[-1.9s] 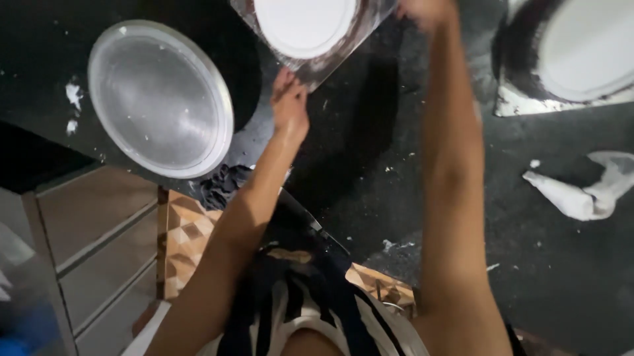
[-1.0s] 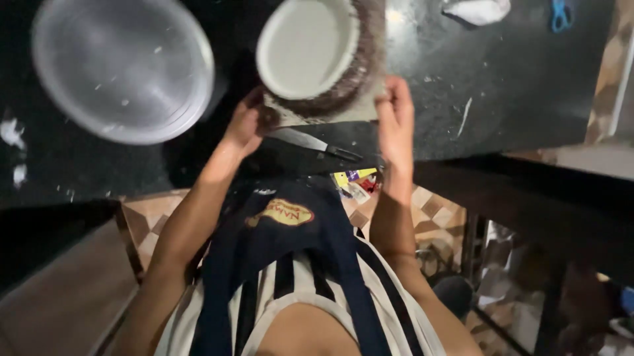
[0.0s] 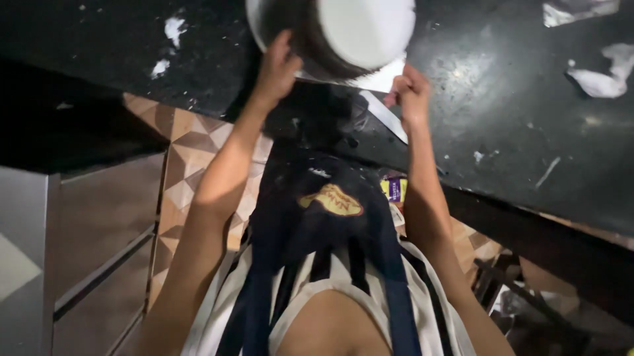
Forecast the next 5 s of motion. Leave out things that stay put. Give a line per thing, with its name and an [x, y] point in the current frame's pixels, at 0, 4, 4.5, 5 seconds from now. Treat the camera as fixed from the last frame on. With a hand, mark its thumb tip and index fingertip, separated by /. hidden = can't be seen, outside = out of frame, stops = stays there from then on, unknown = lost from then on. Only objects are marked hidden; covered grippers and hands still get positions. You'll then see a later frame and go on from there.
large chocolate cake with white top on square silver board: [355, 30] [309, 30] stops
left hand: [299, 58]/[290, 30] [269, 108]/[243, 89] [268, 109]/[242, 89] [269, 104]/[244, 83]

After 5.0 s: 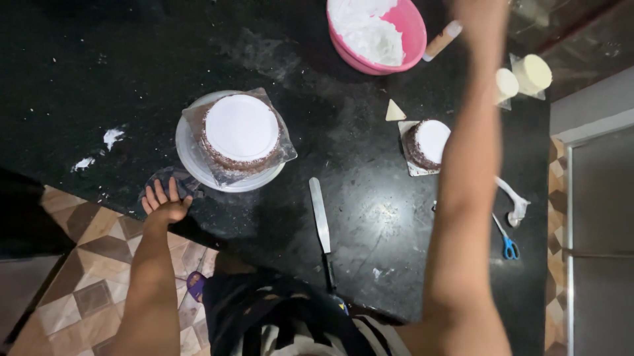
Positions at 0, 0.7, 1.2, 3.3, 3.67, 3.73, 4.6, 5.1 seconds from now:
dark wiping cloth: [170, 188] [143, 186] [74, 108] [91, 88] [77, 110] [86, 113] [17, 112] [23, 128]
large wide knife with wooden handle: hidden hidden hidden outside outside outside [47, 150] [46, 101]
left hand: [192, 196]/[172, 176] [162, 194]/[151, 171] [76, 118]/[67, 97] [98, 81]/[91, 73] [91, 103]/[84, 94] [93, 100]/[86, 94] [15, 109]/[8, 106] [27, 123]/[40, 116]
right hand: [443, 12]/[443, 11] [263, 245]/[259, 238] [218, 244]/[219, 244] outside outside outside [52, 191]/[66, 166] [53, 145]/[58, 148]

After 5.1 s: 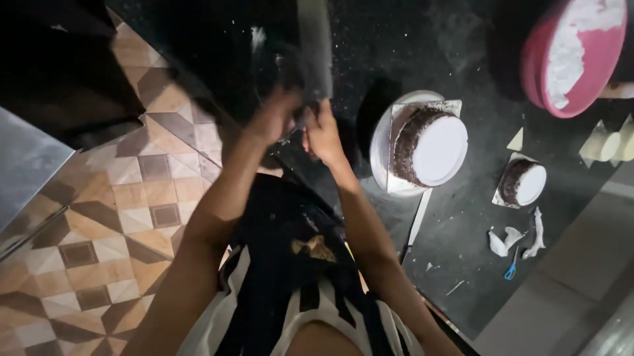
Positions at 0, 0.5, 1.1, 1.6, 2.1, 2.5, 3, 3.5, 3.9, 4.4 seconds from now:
large chocolate cake with white top on square silver board: [429, 147] [429, 147] [429, 147] [420, 163] [409, 174] [405, 178] [406, 174] [406, 178] [401, 176] [397, 177]
round silver cake turntable: [411, 143] [411, 143] [411, 143] [407, 155] [395, 168] [391, 172] [392, 172] [391, 171] [388, 173] [388, 176]
dark wiping cloth: [277, 79] [291, 68] [304, 66] [302, 92] stops
large wide knife with wooden handle: [316, 64] [310, 96] [387, 196] [449, 214] [436, 204] [430, 205] [432, 205] [427, 202] [426, 204] hidden
left hand: [291, 83]/[294, 69] [299, 78]/[265, 47] [315, 98]/[319, 73] [389, 175]/[386, 169] [389, 175]/[384, 170] [389, 188]/[385, 175] [389, 184]/[384, 169] [387, 186]/[382, 172] [383, 180]/[378, 165] [382, 179]/[379, 165]
right hand: [308, 119]/[305, 119] [303, 143]/[306, 136] [374, 241]/[381, 238] [439, 224]/[433, 218] [430, 211]/[436, 200] [426, 210]/[431, 199] [426, 210]/[434, 201] [424, 207]/[430, 197] [423, 208]/[428, 198] [422, 210]/[426, 200]

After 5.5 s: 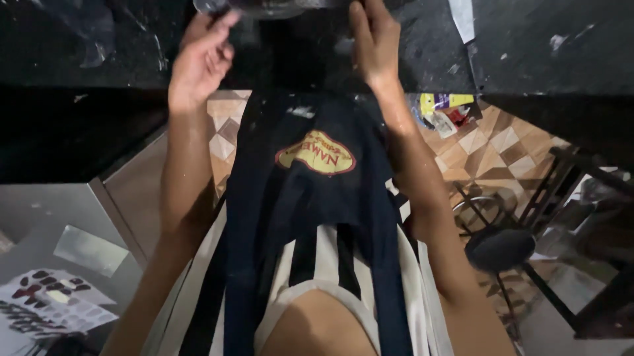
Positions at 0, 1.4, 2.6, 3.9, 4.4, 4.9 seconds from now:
large chocolate cake with white top on square silver board: [277, 4] [291, 7] [275, 1] [135, 13] stops
round silver cake turntable: [267, 8] [271, 8] [264, 3] [236, 4] stops
dark wiping cloth: [87, 25] [87, 25] [87, 25] hidden [202, 87] [237, 118]
large wide knife with wooden handle: hidden hidden hidden [383, 12] [373, 22] [373, 22]
left hand: [218, 24]/[217, 0] [225, 16]/outside [231, 13]/outside unknown
right hand: [354, 8]/[351, 1] [360, 4]/[358, 11] [357, 0]/[351, 3] [371, 66]/[380, 48] [211, 117]/[214, 74] [258, 137]/[264, 127]

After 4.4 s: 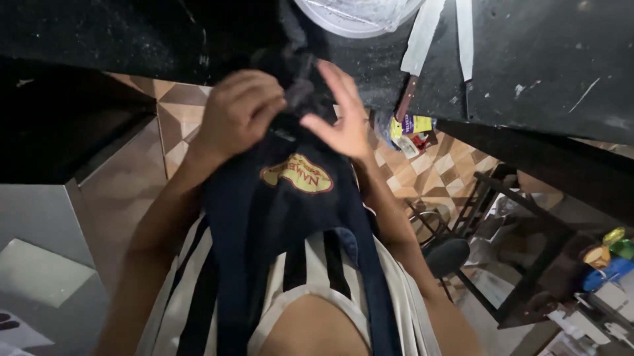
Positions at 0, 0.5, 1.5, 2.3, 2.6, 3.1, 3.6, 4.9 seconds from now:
large chocolate cake with white top on square silver board: [362, 8] [362, 8] [366, 8] [349, 1] [359, 1] [366, 9] [360, 5] [342, 13]
round silver cake turntable: [357, 15] [357, 15] [356, 17] [343, 22] [349, 21] [364, 28] [363, 28] [358, 26]
dark wiping cloth: [292, 84] [331, 106] [390, 48] [390, 15] [433, 16] [366, 20] [402, 22] hidden
left hand: [279, 96]/[273, 91] [310, 103]/[301, 95] [312, 49]/[306, 31] [300, 6]/[302, 10] [292, 4]/[293, 5] [328, 14]/[328, 21] [327, 6]/[328, 12] outside
right hand: [308, 113]/[322, 73] [338, 136]/[342, 128] [394, 106]/[380, 98] [376, 56]/[381, 29] [410, 50]/[425, 27] [348, 64]/[349, 32] [391, 46]/[402, 28] unknown

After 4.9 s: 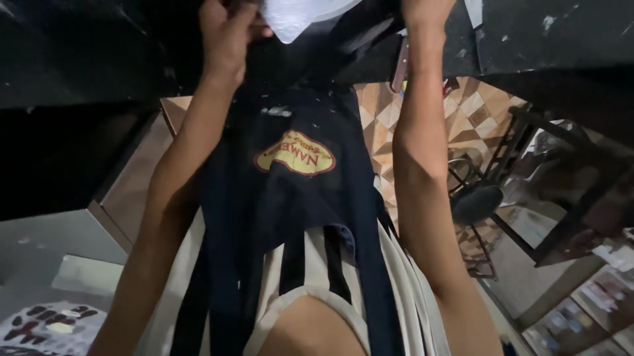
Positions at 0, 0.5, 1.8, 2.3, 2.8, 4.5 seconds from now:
large chocolate cake with white top on square silver board: [295, 14] [307, 3] hidden hidden [320, 4] hidden
round silver cake turntable: [327, 8] [317, 8] [309, 16] [307, 14] [304, 11] hidden
dark wiping cloth: hidden [408, 34] [347, 40] [369, 25] [372, 27] [395, 25]
left hand: outside [237, 2]/outside [251, 9]/[255, 8] unknown

